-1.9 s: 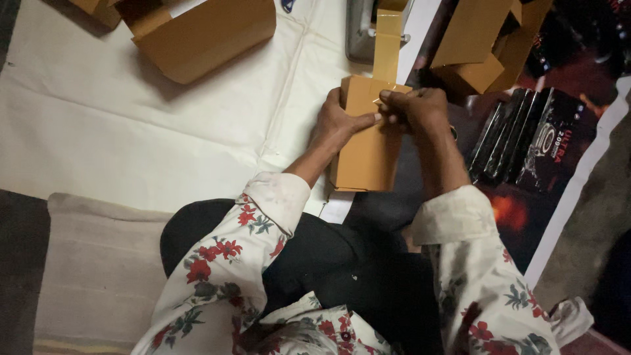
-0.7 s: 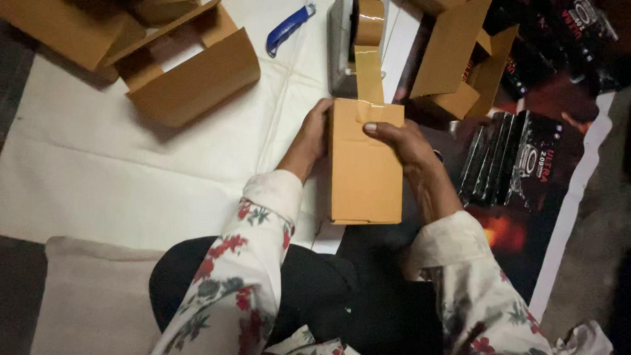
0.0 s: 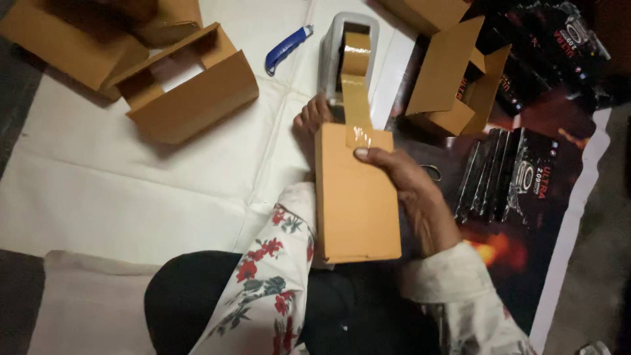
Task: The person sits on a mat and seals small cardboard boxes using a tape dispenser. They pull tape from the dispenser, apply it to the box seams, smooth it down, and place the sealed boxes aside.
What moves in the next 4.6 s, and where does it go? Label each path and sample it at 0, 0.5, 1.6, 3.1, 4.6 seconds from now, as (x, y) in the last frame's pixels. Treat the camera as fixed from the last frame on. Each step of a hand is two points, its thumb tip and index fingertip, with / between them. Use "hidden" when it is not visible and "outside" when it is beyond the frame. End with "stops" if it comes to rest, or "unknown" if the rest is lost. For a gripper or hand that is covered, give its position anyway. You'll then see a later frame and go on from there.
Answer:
small closed brown cardboard box: (358, 194) (356, 214) (341, 191) (344, 186) (350, 173)
grey tape dispenser with brown tape: (348, 61) (355, 84) stops
left hand: (323, 108)/(311, 91) (324, 140)/(329, 142) (344, 191)/(323, 155) (346, 194)/(325, 152) (341, 196)/(331, 148)
right hand: (359, 153)/(350, 154) (362, 183)/(353, 174) (347, 191)/(358, 163) (349, 181)/(358, 141) (365, 196)/(360, 165)

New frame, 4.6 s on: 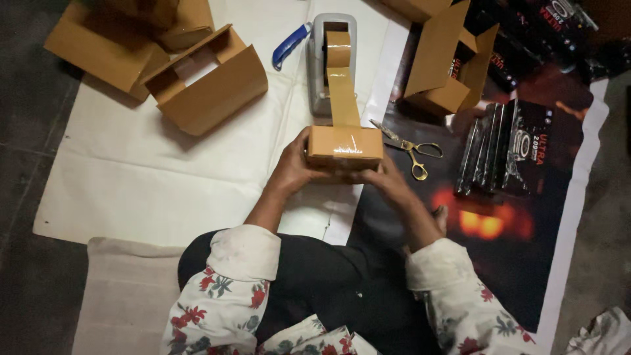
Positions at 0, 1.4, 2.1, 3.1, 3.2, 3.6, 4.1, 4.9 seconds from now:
small closed brown cardboard box: (344, 151) (342, 147) (341, 175) (341, 177) (342, 181) (339, 183) (337, 179) (334, 167)
grey tape dispenser with brown tape: (333, 64) (333, 64) (333, 64) (334, 30) (336, 26) (337, 14) (337, 2) (320, 30)
left hand: (335, 174)/(324, 127) (338, 175)/(323, 124) (334, 179)/(332, 141) (266, 71)/(332, 82) (267, 64)/(332, 76) (267, 58)/(335, 67) (269, 36)/(335, 49) (278, 101)/(319, 97)
right hand: (361, 173)/(355, 143) (354, 176)/(352, 146) (368, 202)/(361, 156) (357, 172)/(348, 144) (356, 172)/(346, 144) (354, 171)/(339, 147) (353, 168)/(342, 147) (345, 178)/(343, 152)

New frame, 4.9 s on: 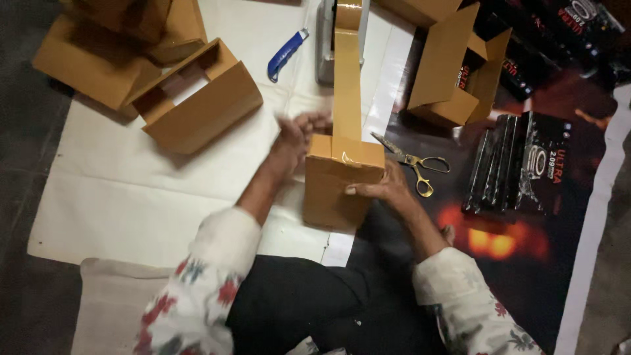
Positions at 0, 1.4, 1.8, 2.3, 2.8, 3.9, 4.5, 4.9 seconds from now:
small closed brown cardboard box: (342, 180) (337, 183) (340, 179) (339, 178) (340, 180) (345, 170) (351, 183) (341, 198)
left hand: (286, 116)/(327, 110) (344, 184)/(325, 153) (345, 182)/(326, 152) (344, 182)/(323, 151) (346, 181)/(325, 149) (349, 180)/(331, 148) (328, 157)/(325, 155) (326, 173)/(325, 169)
right hand: (353, 191)/(351, 165) (346, 174)/(353, 150) (331, 149)/(342, 154) (366, 123)/(356, 149) (353, 134)/(353, 153) (375, 158)/(361, 169) (366, 150)/(352, 153) (361, 182)/(344, 162)

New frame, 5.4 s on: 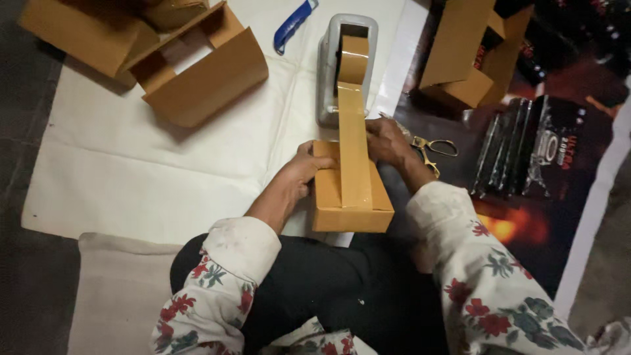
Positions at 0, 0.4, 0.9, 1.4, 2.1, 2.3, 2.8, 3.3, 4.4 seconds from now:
small closed brown cardboard box: (351, 189) (346, 181) (347, 167) (350, 177) stops
left hand: (334, 158)/(320, 141) (335, 156)/(313, 130) (336, 136)/(311, 118) (338, 144)/(328, 127) (338, 141)/(327, 120) (341, 141)/(328, 115) (336, 135)/(328, 120) (320, 127)/(325, 123) (318, 126)/(327, 122)
right hand: (353, 127)/(352, 131) (365, 113)/(356, 114) (361, 146)/(358, 128) (351, 113)/(350, 112) (348, 108)/(349, 120) (358, 98)/(345, 107) (370, 111)/(351, 124) stops

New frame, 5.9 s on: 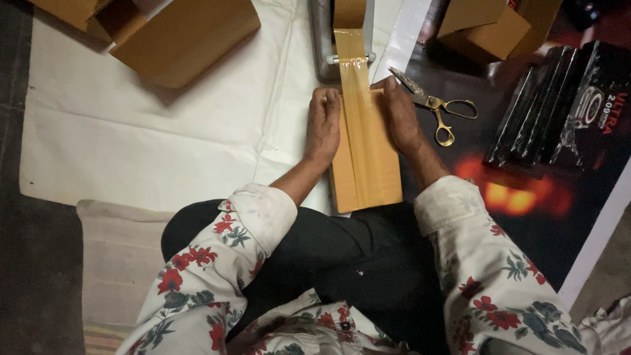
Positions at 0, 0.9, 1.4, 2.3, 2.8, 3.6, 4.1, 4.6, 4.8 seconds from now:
small closed brown cardboard box: (366, 151) (365, 153) (364, 153) (360, 141) (360, 145) (359, 143) stops
left hand: (332, 91)/(337, 95) (330, 94)/(336, 99) (330, 94)/(337, 95) (354, 83)/(336, 85) (353, 86)/(338, 91) (343, 78)/(338, 92) (341, 77)/(337, 90) (340, 76)/(334, 92) (340, 71)/(335, 90)
right hand: (393, 79)/(369, 91) (387, 83)/(367, 97) (390, 84)/(370, 95) (367, 166)/(408, 134) (359, 175)/(389, 153) (368, 107)/(401, 88) (350, 150)/(396, 108) (350, 136)/(412, 85) (359, 206)/(391, 144)

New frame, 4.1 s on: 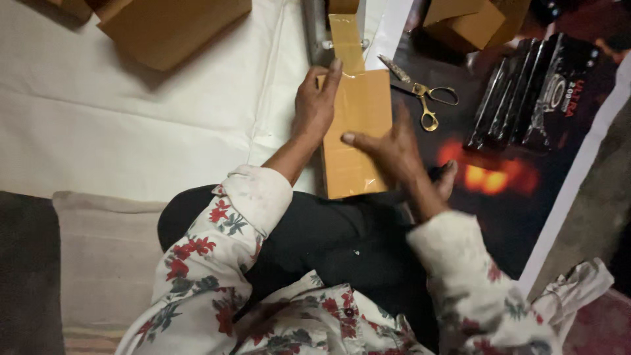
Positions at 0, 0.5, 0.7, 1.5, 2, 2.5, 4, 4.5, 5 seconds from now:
small closed brown cardboard box: (356, 133) (351, 133) (353, 131) (353, 134) (355, 135) (350, 142) (346, 135) (343, 129) (343, 125)
grey tape dispenser with brown tape: (334, 27) (334, 27) (334, 27) (334, 27) (334, 27) (339, 9) outside stops
left hand: (335, 68)/(329, 82) (334, 67)/(327, 83) (335, 61)/(327, 81) (332, 64)/(330, 88) (330, 63)/(328, 85) (318, 51)/(343, 73) (327, 15)/(352, 62) (338, 70)/(328, 71) (352, 104)/(324, 75)
right hand: (345, 140)/(389, 100) (345, 126)/(404, 77) (354, 196)/(383, 135) (373, 165)/(381, 148) (351, 144)/(364, 126) (353, 114)/(357, 93) (350, 115)/(364, 89) (348, 112)/(362, 86) (373, 70)/(365, 82)

